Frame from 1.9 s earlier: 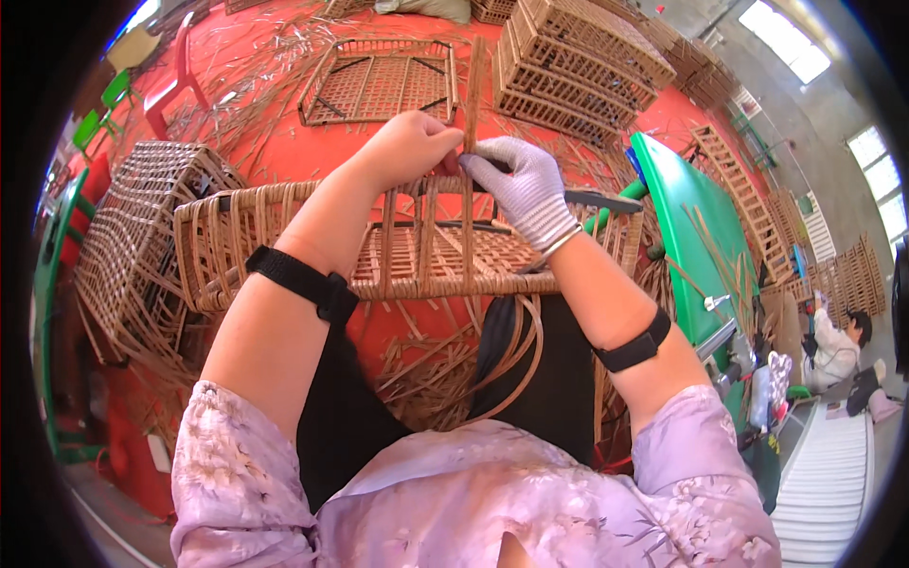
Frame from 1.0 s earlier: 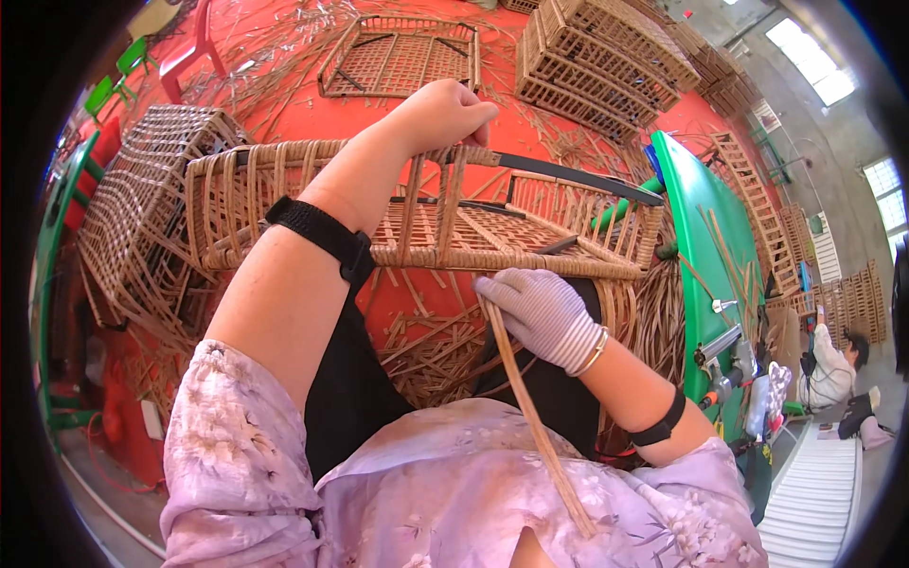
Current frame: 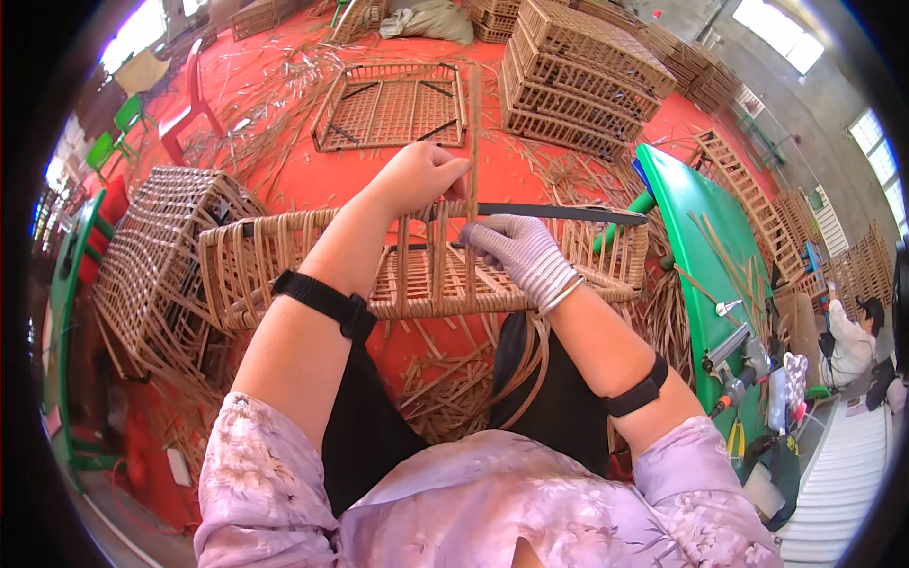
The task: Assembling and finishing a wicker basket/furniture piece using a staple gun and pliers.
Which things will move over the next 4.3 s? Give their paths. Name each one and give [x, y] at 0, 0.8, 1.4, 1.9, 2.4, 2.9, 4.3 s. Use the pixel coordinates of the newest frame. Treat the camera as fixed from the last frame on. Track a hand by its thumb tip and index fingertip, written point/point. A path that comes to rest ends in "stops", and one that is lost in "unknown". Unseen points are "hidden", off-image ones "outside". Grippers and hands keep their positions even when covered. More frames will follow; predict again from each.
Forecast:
flat wicker strip: [473, 177] [463, 247] [462, 249] [462, 245] [462, 241] [463, 242] [461, 224]
left hand: [466, 167]/[456, 193] [471, 195]/[465, 192] [476, 201]/[457, 207] [472, 247]/[448, 244] [465, 229]/[454, 239] [462, 219]/[449, 235] [478, 217]/[474, 202]
right hand: [463, 230]/[464, 244] [468, 221]/[461, 241] [471, 231]/[460, 240] [472, 230]/[463, 249] [474, 241]/[469, 264] [482, 250]/[478, 263] [483, 185]/[492, 179]

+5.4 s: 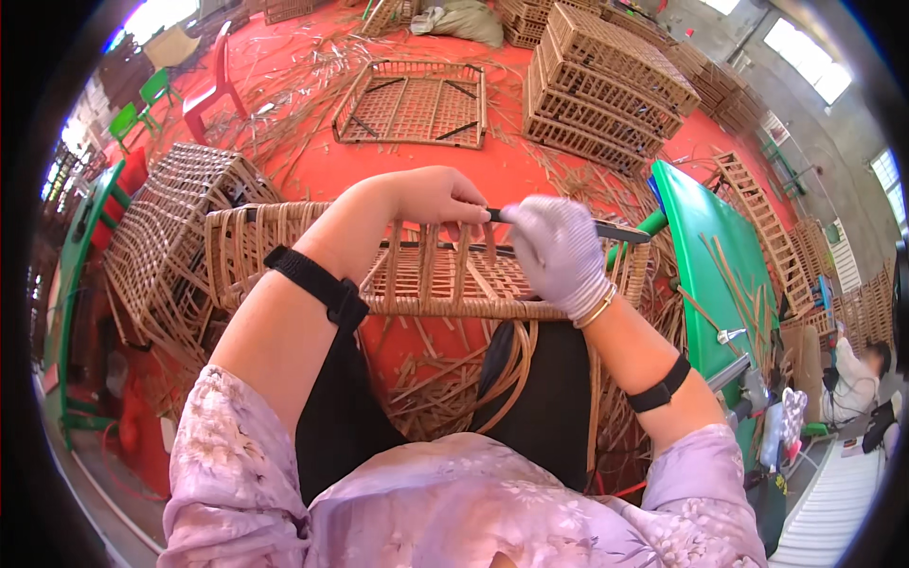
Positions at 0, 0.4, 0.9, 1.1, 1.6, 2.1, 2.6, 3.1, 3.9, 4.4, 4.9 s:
flat wicker strip: [487, 234] [488, 173] [478, 272] [477, 273] [474, 260] [480, 189] [469, 215] [473, 244] [492, 219] [474, 208] [490, 232]
left hand: [484, 219]/[482, 222] [476, 228]/[487, 161] [461, 250]/[447, 245] [458, 219]/[445, 226] [463, 225]/[450, 238] [470, 225]/[452, 210] [477, 220]/[472, 200] [488, 212]/[478, 220] [486, 198]/[480, 210] [480, 220]/[478, 203] [490, 216]/[488, 204]
right hand: [507, 235]/[506, 216] [475, 209]/[483, 209] [485, 252]/[493, 248] [486, 261]/[489, 255] [489, 277]/[491, 273] [485, 170]/[493, 166] [470, 191]/[478, 194] [518, 239]/[501, 223] [503, 203]/[509, 198] [483, 197]/[488, 202] [524, 231]/[522, 208]

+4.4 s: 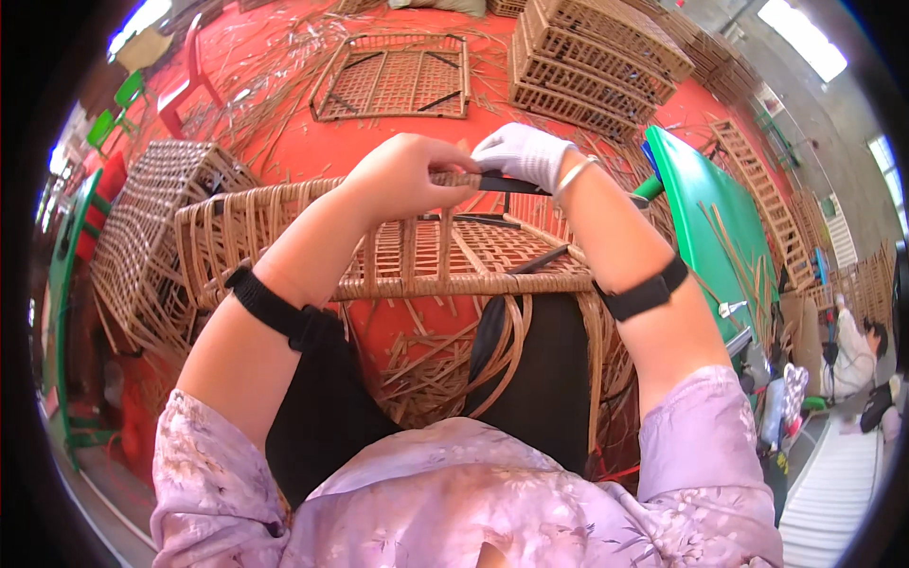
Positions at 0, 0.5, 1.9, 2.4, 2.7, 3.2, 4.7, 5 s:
wicker basket frame with black rim: [412, 239] [410, 242] [429, 234] [458, 238] [452, 232] [417, 236] [397, 234] [395, 228]
flat wicker strip: [457, 180] [475, 205] [456, 176] [419, 201] [420, 202] [442, 218] [465, 226] [463, 226]
gray pneumatic staple gun: [743, 351] [743, 351] [743, 351] [743, 351] [743, 351] [742, 367] [393, 241] [470, 231]
left hand: [463, 192]/[461, 174] [474, 188]/[472, 176] [480, 189]/[466, 189] [463, 171]/[444, 178] [472, 172]/[454, 178] [486, 176]/[468, 187] [496, 167]/[476, 195] [499, 170]/[475, 195]
right hand: [467, 168]/[473, 173] [513, 203]/[509, 178] [474, 172]/[478, 169] [740, 335]/[739, 329] [753, 397]/[736, 402] [758, 351]/[739, 349] [568, 260]/[595, 270] [565, 260]/[582, 255]

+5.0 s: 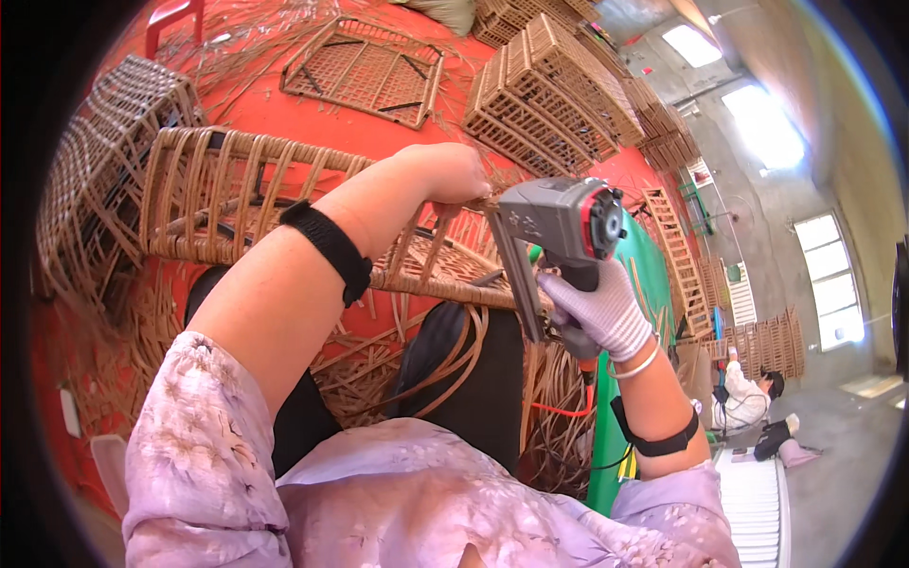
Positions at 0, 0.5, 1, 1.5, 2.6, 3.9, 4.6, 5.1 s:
wicker basket frame with black rim: [376, 220] [407, 239] [417, 221] [423, 219] [419, 252] [402, 243] [397, 238] [397, 238]
flat wicker strip: [442, 234] [438, 218] hidden hidden [452, 232] [442, 228] [465, 241] [465, 241]
gray pneumatic staple gun: [554, 247] [688, 355] [654, 418] [648, 388] [636, 380] stops
yellow-handled pliers: [628, 461] [628, 461] [628, 461] [628, 461] [630, 466] [488, 410] [541, 458] hidden
left hand: [489, 194]/[459, 209] [477, 178]/[448, 191] [455, 159]/[401, 169] [444, 125]/[419, 152] [514, 183]/[486, 202] [503, 177]/[477, 186] outside outside
right hand: [541, 281]/[550, 280] [629, 351]/[626, 347] [630, 399]/[619, 400] [642, 378]/[627, 381] [625, 468]/[637, 467] [482, 438]/[473, 422] [535, 490]/[526, 473] [534, 510]/[527, 497]

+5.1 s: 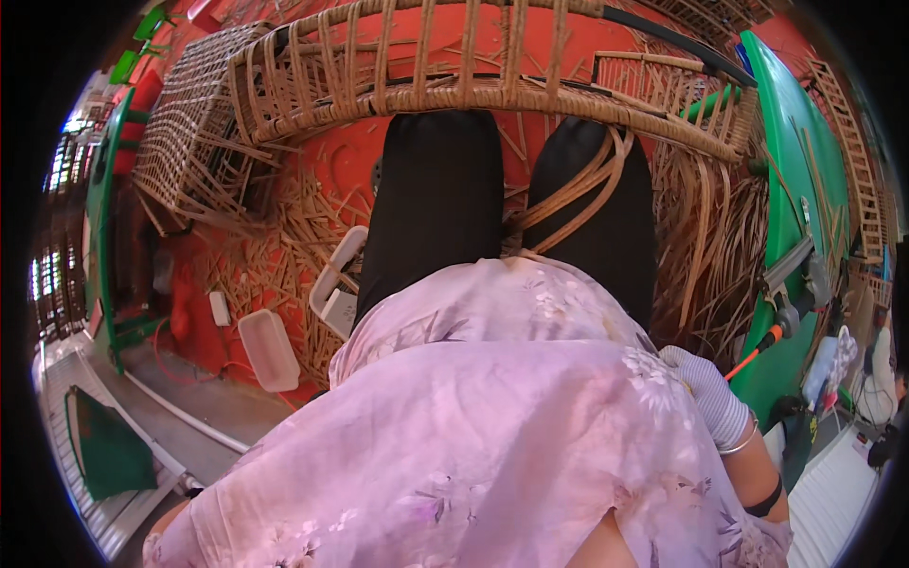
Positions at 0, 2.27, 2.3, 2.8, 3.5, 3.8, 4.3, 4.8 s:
wicker basket frame with black rim: [490, 60] [490, 60] [490, 60] [490, 60] [495, 69] [508, 74] stops
yellow-handled pliers: hidden hidden hidden [730, 291] [695, 46] [665, 35] [647, 32] [644, 30]
left hand: [328, 443]/[329, 435] [309, 410]/[321, 386] [305, 415]/[318, 392] [326, 386]/[343, 371] [591, 1]/[578, 6] outside/[583, 12] outside/[590, 7] outside/[588, 9]
right hand: [648, 400]/[647, 381] [645, 382]/[630, 401] [644, 382]/[629, 399] [695, 329]/[694, 314] [687, 84]/[707, 44] [667, 70]/[684, 39] [655, 66]/[672, 40] [645, 62]/[664, 35]

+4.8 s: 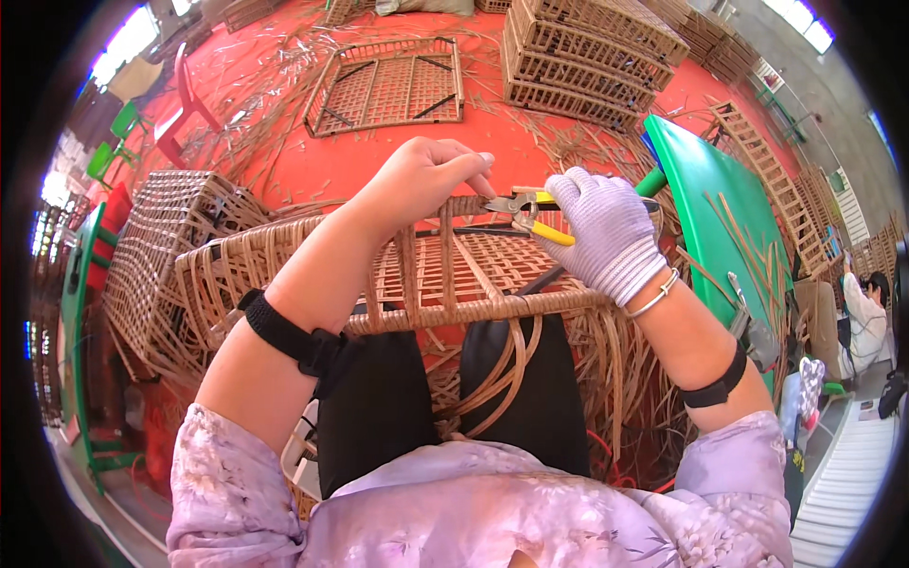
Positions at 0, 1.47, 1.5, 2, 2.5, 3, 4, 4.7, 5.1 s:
wicker basket frame with black rim: [419, 267] [451, 252] [454, 252] [457, 242] [438, 242] [424, 244] [427, 198] [402, 255] [400, 251]
flat wicker strip: [446, 248] hidden hidden hidden [417, 230] [414, 234] hidden [431, 241] [437, 238]
yellow-handled pliers: [531, 213] [770, 339] [777, 359] [760, 408] [743, 445] stops
left hand: [485, 159]/[481, 191] [475, 149]/[457, 181] [467, 146]/[451, 180] [465, 154]/[439, 180] [445, 168]/[417, 157] [409, 193]/[385, 180] [356, 168]/[348, 153] [418, 186]/[384, 199] [426, 184]/[388, 199]
right hand: [542, 231]/[558, 193] [747, 324]/[775, 314] [756, 343]/[783, 336] [745, 413]/[764, 410] [594, 340]/[593, 310] [518, 318]/[526, 287] [648, 411]/[658, 392] [517, 326]/[504, 310] [490, 338]/[478, 324]

